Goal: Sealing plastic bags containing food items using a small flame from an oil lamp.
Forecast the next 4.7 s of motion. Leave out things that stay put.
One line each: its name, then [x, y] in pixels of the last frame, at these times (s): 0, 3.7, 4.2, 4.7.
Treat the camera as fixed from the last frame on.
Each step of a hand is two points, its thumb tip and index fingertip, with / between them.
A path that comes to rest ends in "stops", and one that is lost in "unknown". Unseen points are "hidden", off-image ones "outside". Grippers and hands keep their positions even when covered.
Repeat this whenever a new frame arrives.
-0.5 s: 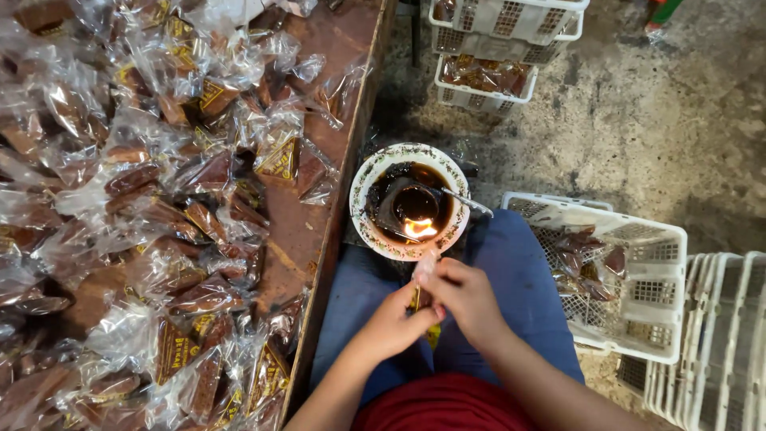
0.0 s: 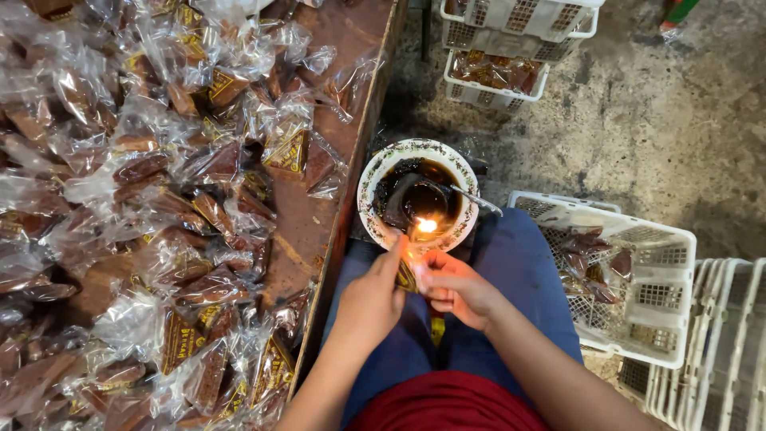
right hand: [418, 272]/[424, 265] [435, 344]/[428, 337] [430, 345]/[423, 334] [425, 342]/[417, 324]

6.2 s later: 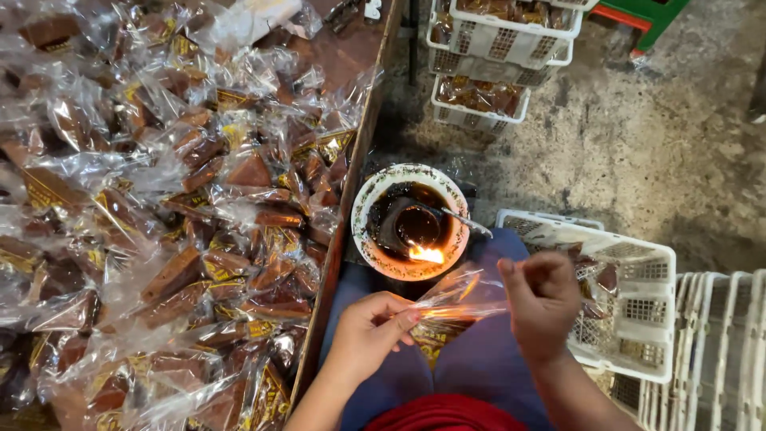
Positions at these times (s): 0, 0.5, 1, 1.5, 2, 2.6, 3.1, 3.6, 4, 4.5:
clear bag with brown sweet: [448, 314] [426, 294] [427, 295] [410, 298] [560, 277] hidden hidden hidden hidden hidden
clear bag with brown sweet: hidden hidden hidden hidden hidden [403, 307] [410, 363] [435, 319] [419, 314] [439, 308]
left hand: [414, 317]/[414, 318] [400, 300]/[395, 294] [429, 322]/[438, 307] [405, 321]/[396, 273] [284, 277]/[235, 251] [372, 314]/[345, 270] [406, 337]/[412, 323] [407, 334]/[408, 331] [389, 320]/[381, 318] [454, 333]/[446, 287]
right hand: [506, 267]/[524, 271] [460, 298]/[472, 311] [427, 283]/[423, 287] [419, 304]/[430, 282] [551, 291]/[569, 245] [414, 346]/[401, 315] [410, 372]/[409, 359] [473, 293]/[470, 298] [448, 308]/[443, 298] [459, 289]/[458, 300]

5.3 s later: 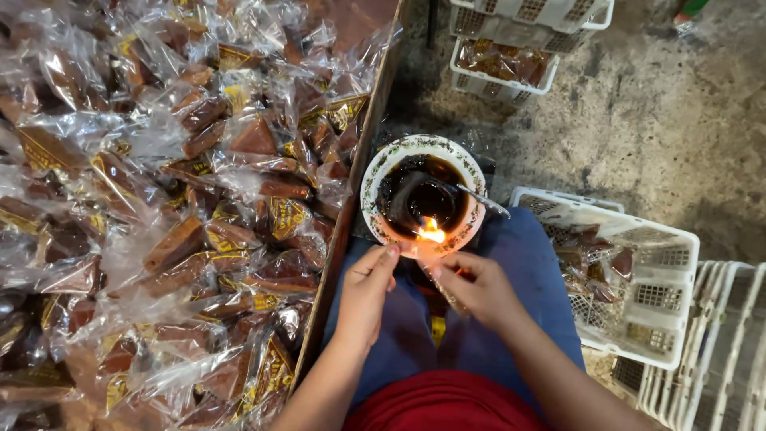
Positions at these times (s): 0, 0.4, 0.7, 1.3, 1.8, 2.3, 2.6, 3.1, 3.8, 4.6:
clear bag with brown sweet: [443, 278] [448, 285] [469, 299] hidden hidden hidden hidden hidden hidden hidden
clear bag with brown sweet: [287, 218] [287, 218] [287, 218] [287, 218] [285, 242] [451, 310] [450, 298] [448, 304] [440, 281] [445, 316]
left hand: [391, 254]/[407, 249] [440, 316]/[451, 299] [424, 320]/[452, 289] [302, 209]/[272, 208] [294, 271]/[271, 223] [425, 334]/[434, 305] [423, 332]/[423, 330] [424, 318]/[435, 279] [390, 267]/[396, 264] [432, 311]/[451, 290]
right hand: [440, 274]/[438, 281] [443, 261]/[436, 268] [488, 284]/[499, 299] [592, 279]/[569, 284] [503, 312]/[493, 325] [470, 312]/[462, 304] [485, 332]/[493, 282] [462, 305]/[468, 295] [442, 301]/[435, 281] [440, 340]/[467, 315]

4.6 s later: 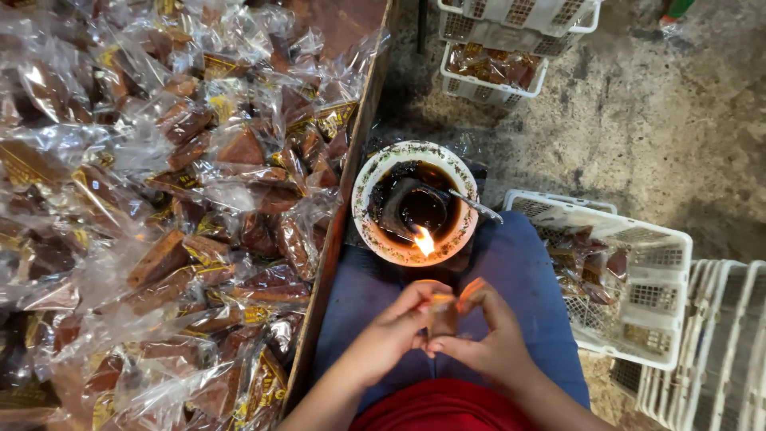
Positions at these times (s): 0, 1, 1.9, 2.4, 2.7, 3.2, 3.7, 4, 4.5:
clear bag with brown sweet: [296, 243] [393, 306] [436, 308] [426, 304] [416, 282] [437, 314] hidden hidden hidden
clear bag with brown sweet: hidden hidden hidden hidden hidden hidden hidden [450, 310] [445, 328]
left hand: [429, 312]/[448, 291] [353, 299]/[372, 267] [457, 344]/[446, 279] [436, 317]/[439, 301] [423, 303]/[393, 290] [438, 341]/[449, 270] [284, 241]/[289, 229] [444, 330]/[447, 309] [425, 330]/[414, 334]
right hand: [437, 341]/[464, 315] [520, 335]/[521, 305] [443, 328]/[451, 324] [434, 292]/[426, 285] [434, 259]/[425, 259] [450, 324]/[442, 295] [591, 285]/[595, 261] [444, 329]/[445, 319] [504, 307]/[475, 296]

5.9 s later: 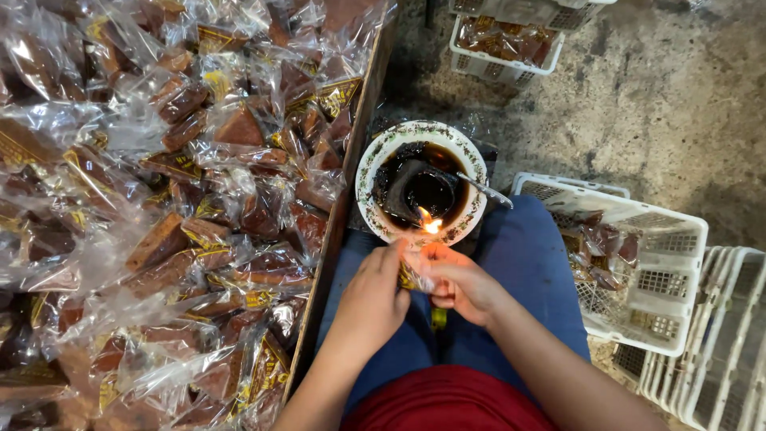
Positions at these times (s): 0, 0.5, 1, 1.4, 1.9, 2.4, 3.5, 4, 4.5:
clear bag with brown sweet: [418, 271] [567, 270] hidden hidden hidden hidden hidden hidden hidden
clear bag with brown sweet: [260, 213] [260, 213] [263, 204] [412, 288] [444, 333] [424, 334] [437, 288] [425, 269] [476, 283]
left hand: [401, 295]/[401, 240] [372, 265]/[371, 228] [276, 216]/[249, 177] [392, 298]/[405, 269] [433, 314]/[416, 328] [429, 298]/[396, 314] [444, 288]/[441, 311] [433, 295]/[412, 261] [446, 312]/[451, 267]
right hand: [428, 267]/[420, 256] [549, 289]/[558, 252] [584, 273]/[608, 233] [452, 318]/[471, 238] [467, 320]/[460, 260] [440, 352]/[432, 316] [434, 277]/[433, 271] [441, 249]/[457, 237] [509, 272]/[499, 256]

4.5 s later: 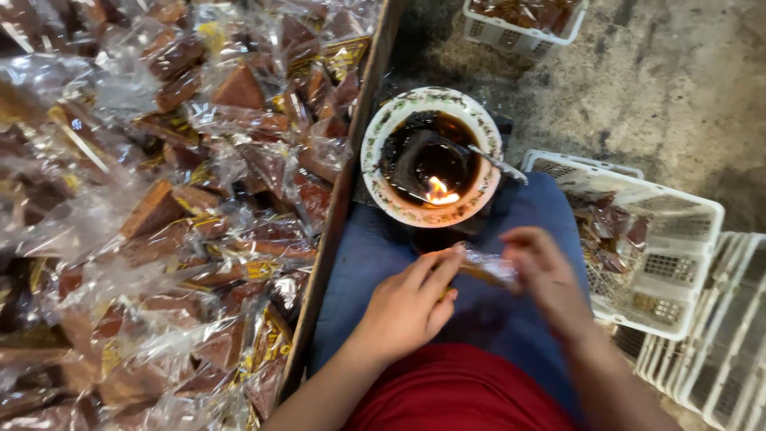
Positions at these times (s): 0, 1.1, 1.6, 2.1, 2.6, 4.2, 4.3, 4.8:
clear bag with brown sweet: hidden [452, 336] [423, 319] [438, 296] [452, 249] hidden hidden hidden
left hand: [451, 295]/[459, 250] [437, 362]/[458, 318] [409, 298]/[413, 291] [427, 282]/[436, 276] [408, 301]/[433, 296] [286, 274]/[278, 263] [280, 265]/[272, 263] [378, 300]/[389, 286]
right hand: [518, 256]/[507, 239] [459, 283]/[460, 288] [463, 321]/[468, 324] [439, 324]/[458, 303] [453, 248]/[445, 244] [690, 266]/[696, 255] [691, 256]/[685, 258] [446, 302]/[427, 289]

